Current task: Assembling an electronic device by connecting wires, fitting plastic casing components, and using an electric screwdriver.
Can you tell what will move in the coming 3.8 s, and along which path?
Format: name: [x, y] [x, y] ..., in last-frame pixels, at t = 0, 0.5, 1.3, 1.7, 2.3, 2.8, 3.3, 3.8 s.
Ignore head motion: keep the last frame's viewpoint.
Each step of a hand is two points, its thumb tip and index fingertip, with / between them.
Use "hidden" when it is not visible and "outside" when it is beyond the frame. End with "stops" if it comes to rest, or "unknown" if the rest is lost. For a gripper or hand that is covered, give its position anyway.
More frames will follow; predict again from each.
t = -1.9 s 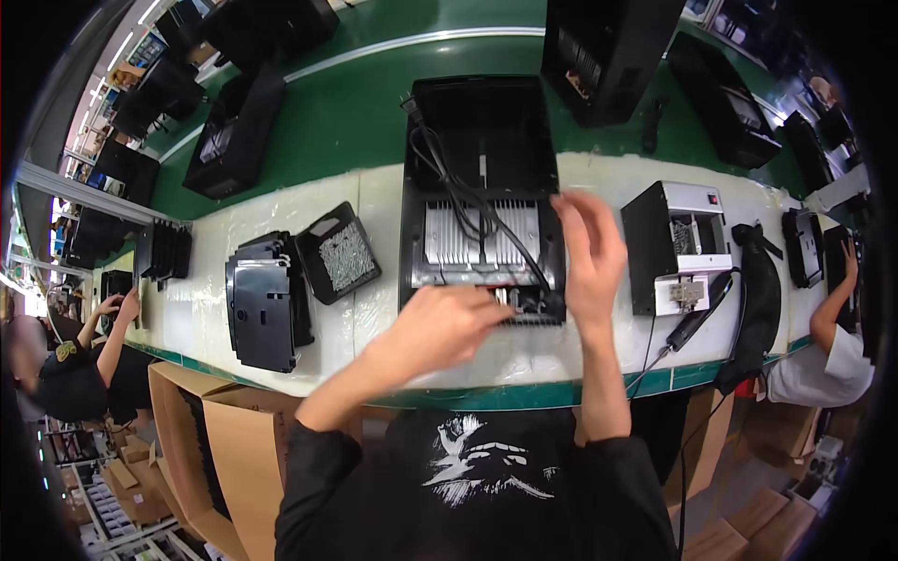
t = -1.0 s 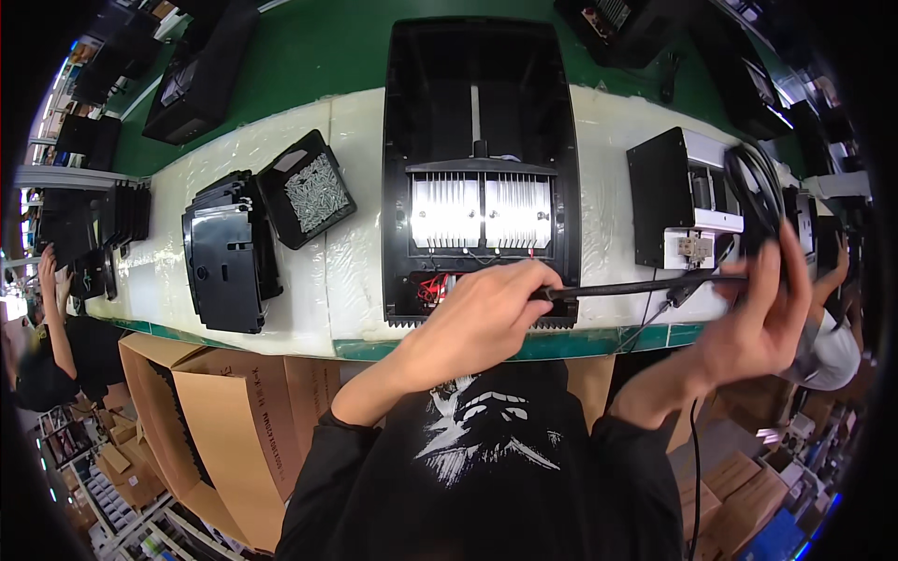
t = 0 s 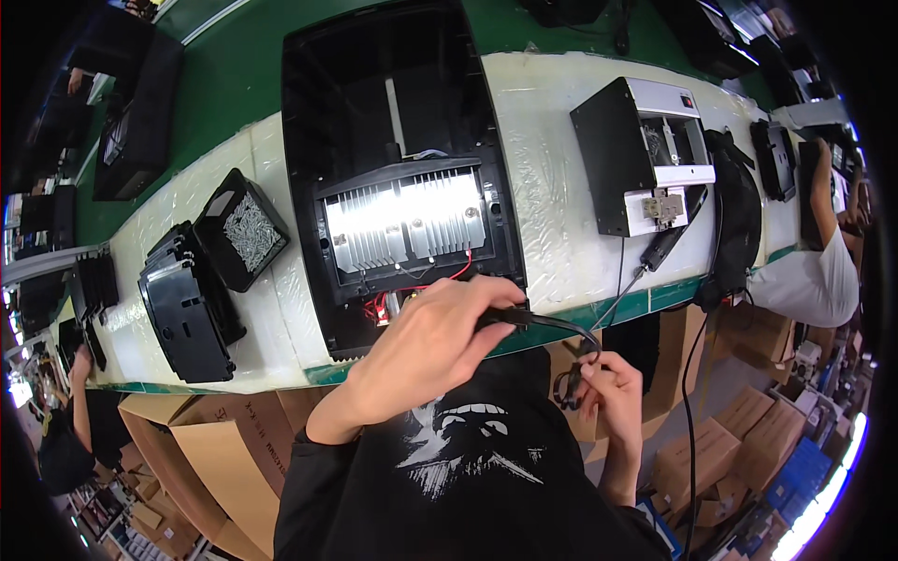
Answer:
black power cord: [579, 359] [555, 343] [566, 309] [559, 324] [569, 319] stops
black plastic divider panel: [182, 316] [182, 316] [182, 316] [182, 316] [182, 316] [182, 308] [306, 230] [407, 112]
left hand: [501, 329]/[513, 297] [496, 314]/[513, 294] [473, 328]/[493, 317] [486, 316]/[502, 306] [436, 308]/[426, 288] [222, 324]/[155, 306] [328, 325]/[247, 224] [256, 168]/[261, 95]
right hand: [591, 369]/[587, 359] [536, 309]/[542, 311] [536, 316]/[546, 308] [541, 303]/[544, 305] [579, 267]/[583, 284] [570, 228]/[570, 241] [517, 256]/[515, 181] [494, 124]/[518, 94]

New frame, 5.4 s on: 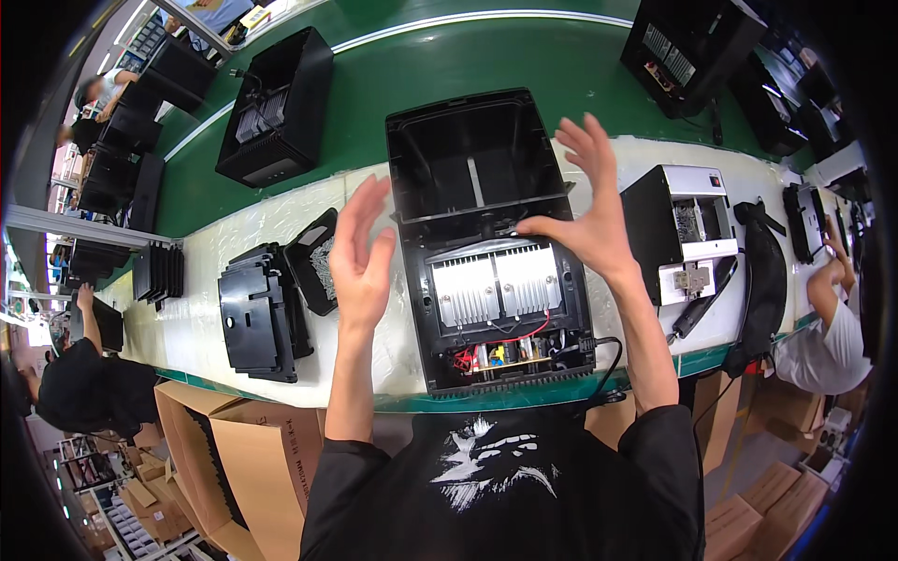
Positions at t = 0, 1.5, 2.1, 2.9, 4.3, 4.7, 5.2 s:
black plastic divider panel: [484, 210] [507, 213] [478, 220] stops
black electric screwdriver: [702, 302] [702, 302] [738, 323] [754, 449] [769, 416] [770, 432] [715, 481]
left hand: [389, 225]/[389, 184] [448, 232]/[477, 208] [399, 274]/[412, 250] [354, 275]/[357, 257] [352, 256]/[349, 246] [341, 241]/[339, 235] [405, 322]/[409, 297]
right hand: [533, 202]/[560, 142] [713, 317]/[729, 319] [731, 328]/[742, 314] [805, 444]/[822, 392] [812, 457]/[824, 381] [807, 471]/[824, 415] [788, 517]/[789, 491]

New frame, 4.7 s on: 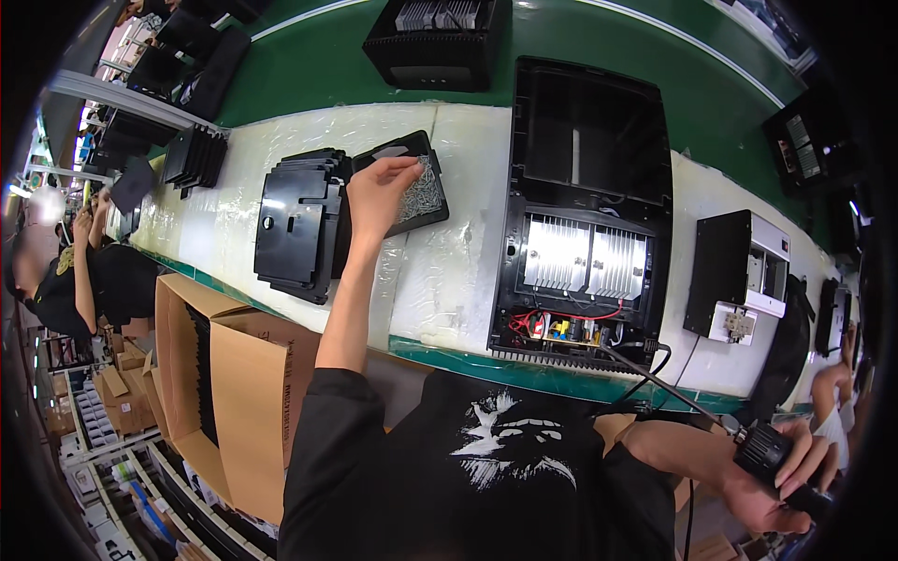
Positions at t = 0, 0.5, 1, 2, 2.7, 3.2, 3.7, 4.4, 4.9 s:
black electric screwdriver: [789, 474] [763, 500] [756, 507] [764, 499] [721, 438] [731, 424] [756, 461] hidden [760, 507]
small silver screw: hidden [535, 284] [568, 317] [636, 353] hidden hidden hidden hidden hidden
small silver screw: hidden hidden hidden [550, 294] [571, 295] [573, 296] [565, 304] [541, 356] hidden
left hand: [419, 169]/[417, 162] [499, 271]/[510, 246] [551, 310]/[557, 293] [548, 303]/[543, 275] [556, 301]/[561, 292] [558, 302]/[564, 293] [548, 313]/[549, 292] [536, 366]/[529, 341] [517, 355]/[532, 329]

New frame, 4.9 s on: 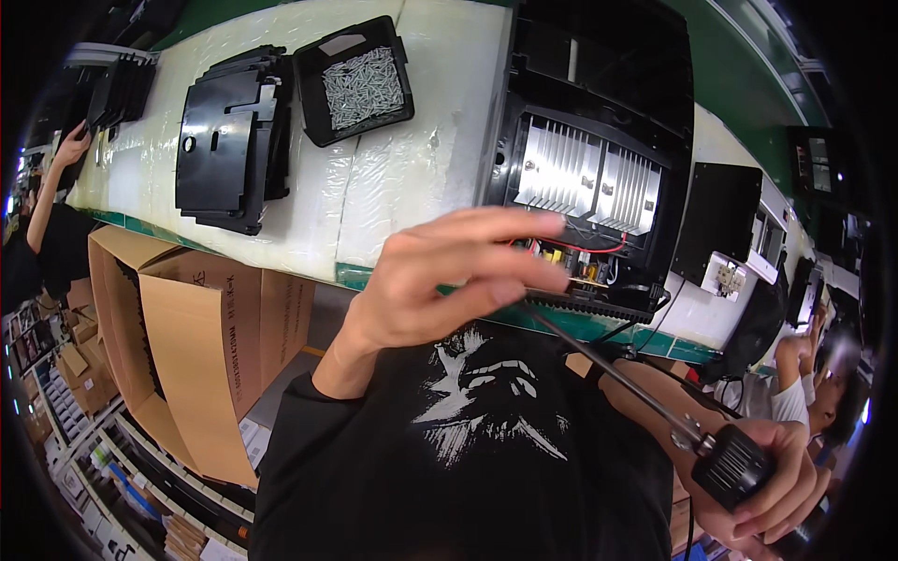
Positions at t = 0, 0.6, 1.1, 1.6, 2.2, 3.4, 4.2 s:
black device housing with heatsinks: [595, 123] [595, 123] [595, 123] [595, 118] [598, 121] [573, 185] [573, 185]
black electric screwdriver: [758, 488] [643, 432] [622, 411] [627, 413] [645, 388] [775, 424] [772, 418]
left hand: [513, 299]/[532, 264] [492, 305]/[501, 200] [491, 296]/[502, 193] [503, 294]/[505, 203] [491, 284]/[494, 189] [358, 104]/[376, 68] [372, 86]/[366, 79]
right hand: [754, 553]/[788, 526] outside/[671, 450] [543, 433]/[573, 391] [549, 453]/[632, 278] [562, 463]/[649, 265] [776, 487]/[814, 425] [779, 479]/[779, 422]

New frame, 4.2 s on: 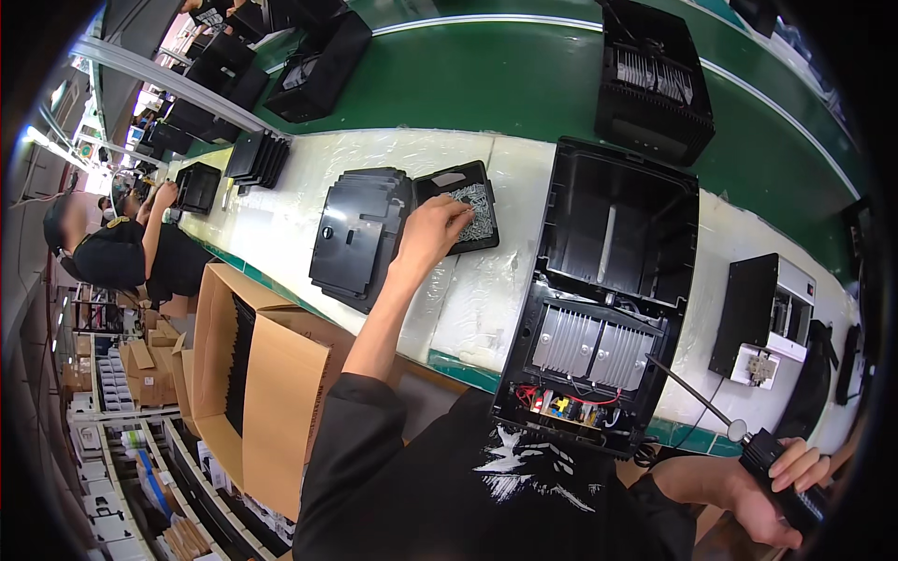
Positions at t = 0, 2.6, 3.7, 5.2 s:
black electric screwdriver: [789, 484] hidden [783, 320] [774, 316]
left hand: [470, 215]/[466, 208] [601, 377]/[613, 359] [579, 383]/[594, 358] [576, 380]/[594, 357]

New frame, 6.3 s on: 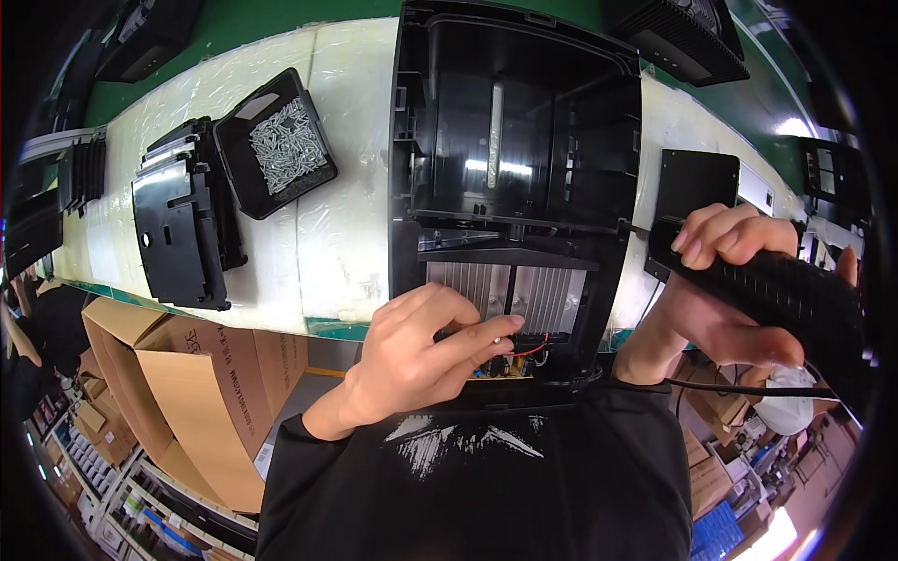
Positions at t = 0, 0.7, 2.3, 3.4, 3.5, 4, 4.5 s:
black device housing with heatsinks: [512, 236] [512, 236] [499, 238] [477, 287] [473, 285] [468, 282] [466, 281]
black electric screwdriver: [765, 288] [764, 503] hidden hidden hidden [841, 264] [782, 195]
small silver screw: [498, 341] [502, 323] [376, 246] [336, 333] [333, 332] hidden hidden
left hand: [500, 348]/[513, 319] [504, 331]/[519, 310] [519, 423]/[527, 407] [442, 406]/[456, 387] [442, 399]/[453, 378] [448, 385]/[450, 364] [445, 380]/[445, 362]

